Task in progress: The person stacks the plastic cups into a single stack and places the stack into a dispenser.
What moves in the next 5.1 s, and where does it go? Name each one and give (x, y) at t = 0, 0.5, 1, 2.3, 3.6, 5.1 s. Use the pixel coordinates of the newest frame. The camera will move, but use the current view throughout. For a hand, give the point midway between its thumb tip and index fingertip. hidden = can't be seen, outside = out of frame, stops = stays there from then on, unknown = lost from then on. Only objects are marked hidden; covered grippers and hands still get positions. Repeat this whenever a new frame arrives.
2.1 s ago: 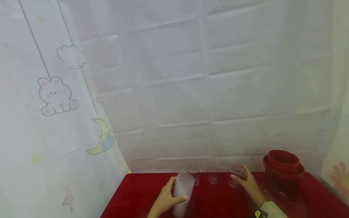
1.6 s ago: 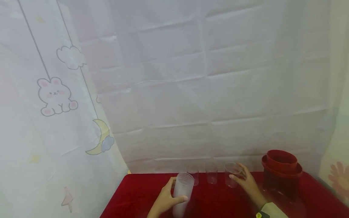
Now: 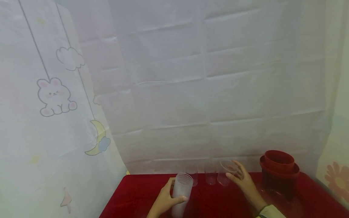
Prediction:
clear plastic cup: (226, 173) (225, 171) (222, 171) (213, 171) (196, 168) (189, 176)
right hand: (235, 167) (234, 166) (232, 166) (222, 167) (204, 166) (196, 171)

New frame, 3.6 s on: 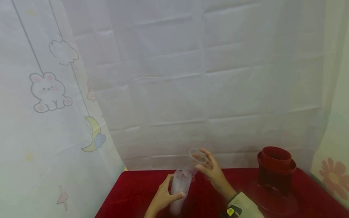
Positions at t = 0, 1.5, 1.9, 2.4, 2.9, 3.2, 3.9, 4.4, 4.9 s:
clear plastic cup: (195, 162) (188, 169) (187, 170) (186, 172) (185, 174) (183, 177) (182, 179) stops
right hand: (203, 159) (195, 165) (195, 166) (194, 168) (193, 170) (193, 171) (213, 167) (216, 165) (218, 164)

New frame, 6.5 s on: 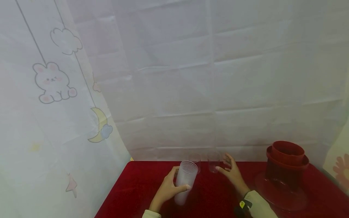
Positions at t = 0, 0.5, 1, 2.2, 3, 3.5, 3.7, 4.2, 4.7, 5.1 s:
stack of clear plastic cups: (185, 182) (185, 183) (185, 182) (186, 176) (187, 176) (187, 173) stops
clear plastic cup: (214, 162) (214, 162) (214, 162) (214, 162) (213, 156) (212, 152) (212, 152) (213, 153) (213, 152) (212, 150)
left hand: (190, 177) (190, 178) (189, 177) (191, 172) (190, 171) (191, 169) stops
right hand: (226, 161) (225, 162) (222, 160) (217, 154) (217, 153) (217, 149) (217, 148) (219, 149) (220, 148) (218, 146)

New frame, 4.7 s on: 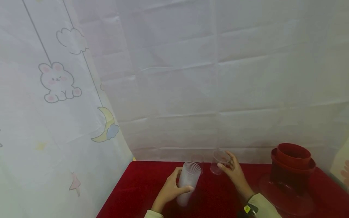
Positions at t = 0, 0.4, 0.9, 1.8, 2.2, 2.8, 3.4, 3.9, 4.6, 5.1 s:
clear plastic cup: (219, 162) (218, 161) (216, 159) (216, 155) (216, 154) (212, 153) (207, 153) (201, 155) (197, 160) (195, 162)
right hand: (227, 158) (226, 156) (225, 154) (225, 152) (225, 151) (222, 149) (216, 150) (210, 152) (206, 156) (203, 159)

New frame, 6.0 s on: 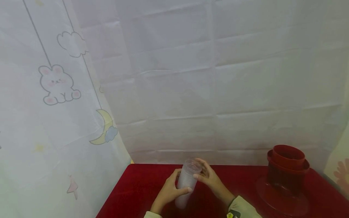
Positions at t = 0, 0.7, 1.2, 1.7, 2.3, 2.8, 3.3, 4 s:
stack of clear plastic cups: (187, 184) (187, 188) (187, 189) (186, 193) (186, 193) (185, 193) (185, 192) (184, 190)
clear plastic cup: (190, 171) (189, 176) (190, 177) (189, 181) hidden hidden hidden hidden
left hand: (192, 180) (192, 183) (192, 184) (191, 188) (191, 187) (190, 188) (189, 188) (189, 185)
right hand: (199, 167) (208, 170) (213, 169) (214, 171) (213, 172) (210, 174) (209, 175) (206, 173)

